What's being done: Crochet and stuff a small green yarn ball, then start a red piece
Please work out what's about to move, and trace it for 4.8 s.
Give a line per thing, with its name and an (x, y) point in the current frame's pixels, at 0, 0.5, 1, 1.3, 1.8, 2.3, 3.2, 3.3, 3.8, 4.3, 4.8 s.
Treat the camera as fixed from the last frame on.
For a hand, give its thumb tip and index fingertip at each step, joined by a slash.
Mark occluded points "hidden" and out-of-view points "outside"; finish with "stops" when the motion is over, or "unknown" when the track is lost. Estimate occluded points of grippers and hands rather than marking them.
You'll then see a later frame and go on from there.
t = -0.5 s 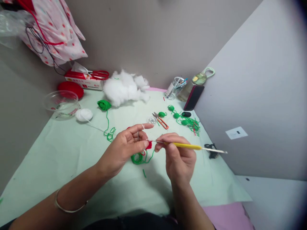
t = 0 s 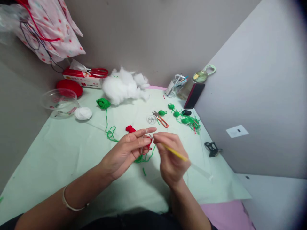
yellow-handled crochet hook: (177, 155) (182, 139) (189, 144) (185, 163) (180, 148) (188, 144) (189, 156) (178, 169) (185, 156) (169, 174) (169, 173)
right hand: (160, 144)/(155, 138) (166, 138)/(161, 134) (172, 142)/(165, 138) (161, 152)/(156, 144) (163, 142)/(157, 139) (170, 141)/(164, 138) (168, 149)/(161, 142) (157, 153)/(153, 145) (165, 146)/(159, 141) (154, 151)/(151, 144) (154, 150)/(151, 144)

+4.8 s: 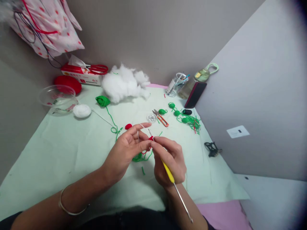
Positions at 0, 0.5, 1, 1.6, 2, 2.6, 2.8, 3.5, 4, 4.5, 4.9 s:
yellow-handled crochet hook: (169, 173) (183, 145) (169, 176) (183, 149) (188, 155) (179, 174) (182, 170) (191, 158) (163, 169) (182, 144) (186, 139)
red and white crochet piece: (151, 140) (155, 140) (150, 140) (155, 144) (153, 146) (152, 143) (154, 144) (146, 141) (147, 143) (151, 142) (149, 144)
left hand: (154, 139)/(152, 125) (151, 140)/(152, 122) (152, 137)/(153, 123) (158, 146)/(160, 129) (150, 139)/(154, 128) (153, 138)/(152, 125) (153, 139)/(154, 127) (149, 135)/(149, 121) (154, 139)/(154, 124) (154, 143)/(155, 128) (151, 139)/(155, 129)
right hand: (154, 149)/(151, 143) (168, 141)/(164, 139) (153, 152)/(150, 147) (168, 144)/(165, 142) (166, 148)/(158, 145) (159, 153)/(155, 146) (161, 151)/(158, 144) (171, 148)/(166, 143) (152, 147)/(149, 141) (164, 140)/(160, 136) (173, 139)/(166, 138)

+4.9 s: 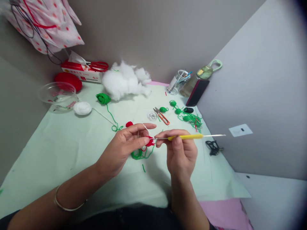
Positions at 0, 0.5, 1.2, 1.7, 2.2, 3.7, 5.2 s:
yellow-handled crochet hook: (188, 137) (184, 166) (185, 169) (181, 174) (175, 172) (183, 137) (181, 171)
left hand: (152, 136)/(156, 126) (157, 141)/(154, 122) (149, 136)/(153, 126) (152, 137)/(154, 125) (153, 136)/(157, 127) (153, 138)/(153, 121) (152, 139)/(151, 126)
right hand: (175, 136)/(167, 135) (164, 149)/(157, 143) (163, 152)/(157, 145) (160, 152)/(157, 144) (159, 148)/(156, 141) (169, 135)/(164, 133) (162, 153)/(154, 145)

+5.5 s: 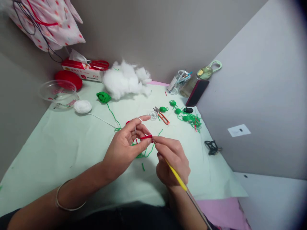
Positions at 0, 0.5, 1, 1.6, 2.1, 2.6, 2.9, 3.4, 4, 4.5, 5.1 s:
yellow-handled crochet hook: (178, 178) (191, 171) (184, 173) (182, 168) (193, 149) (164, 163) (178, 139) (179, 139) (190, 139) (179, 169) (180, 169)
red and white crochet piece: (149, 137) (149, 142) (150, 138) (149, 137) (146, 137) (148, 145) (149, 141) (149, 138) (149, 139) (149, 138) (143, 142)
left hand: (152, 138)/(150, 118) (149, 132)/(155, 122) (148, 134)/(150, 122) (154, 139)/(152, 124) (148, 133)/(152, 122) (152, 135)/(155, 125) (152, 137)/(154, 125) (153, 138)/(153, 121) (151, 135)/(153, 125) (154, 138)/(153, 124) (144, 127)/(150, 122)
right hand: (159, 153)/(153, 145) (168, 153)/(159, 148) (162, 153)/(157, 145) (162, 152)/(158, 144) (172, 142)/(165, 137) (156, 143)/(151, 136) (165, 136)/(159, 133) (164, 136)/(159, 133) (175, 137)/(167, 135) (161, 149)/(154, 142) (158, 152)/(150, 147)

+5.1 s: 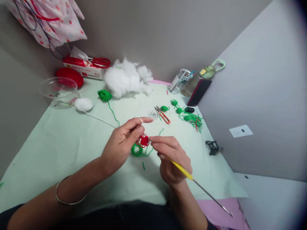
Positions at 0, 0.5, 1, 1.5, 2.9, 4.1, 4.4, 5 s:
yellow-handled crochet hook: (182, 169) (181, 167) (185, 160) (182, 157) (179, 140) (186, 139) (184, 132) (169, 175)
red and white crochet piece: (144, 141) (150, 136) (150, 135) (150, 136) (149, 141) stops
left hand: (145, 126)/(152, 121) (148, 132)/(151, 123) (147, 134)/(149, 123) (150, 139)/(150, 125) (152, 136)/(154, 124) (154, 140)/(156, 125) (152, 137)/(156, 127) (150, 132)/(153, 124)
right hand: (159, 151)/(151, 147) (160, 149)/(154, 142) (165, 146)/(158, 140) (163, 144)/(157, 139) (165, 136)/(161, 133) (172, 136)/(164, 135) (177, 132)/(168, 135) (154, 149)/(147, 143)

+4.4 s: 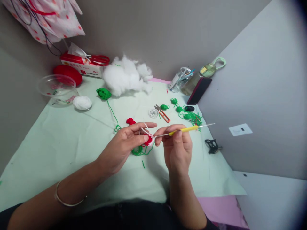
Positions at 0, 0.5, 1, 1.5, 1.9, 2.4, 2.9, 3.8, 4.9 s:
yellow-handled crochet hook: (185, 130) (169, 173) (169, 172) (175, 158) (179, 146) (185, 135) (172, 140) (129, 135) (118, 120)
red and white crochet piece: (149, 140) (148, 139) (148, 136) (149, 138) (150, 139) (143, 134) (142, 137) (121, 133) (111, 126)
orange thread snips: (163, 114) (163, 114) (163, 114) (163, 114) (163, 114) (163, 114) (163, 114) (163, 114) (155, 118)
left hand: (152, 135)/(156, 125) (150, 130)/(153, 122) (147, 130)/(150, 122) (150, 132)/(154, 124) (151, 136)/(154, 125) (149, 131)/(152, 124) (147, 131)/(146, 135) (124, 127)/(123, 132) (114, 122)/(110, 122)
right hand: (177, 130)/(168, 133) (154, 147)/(147, 142) (154, 146)/(148, 140) unknown

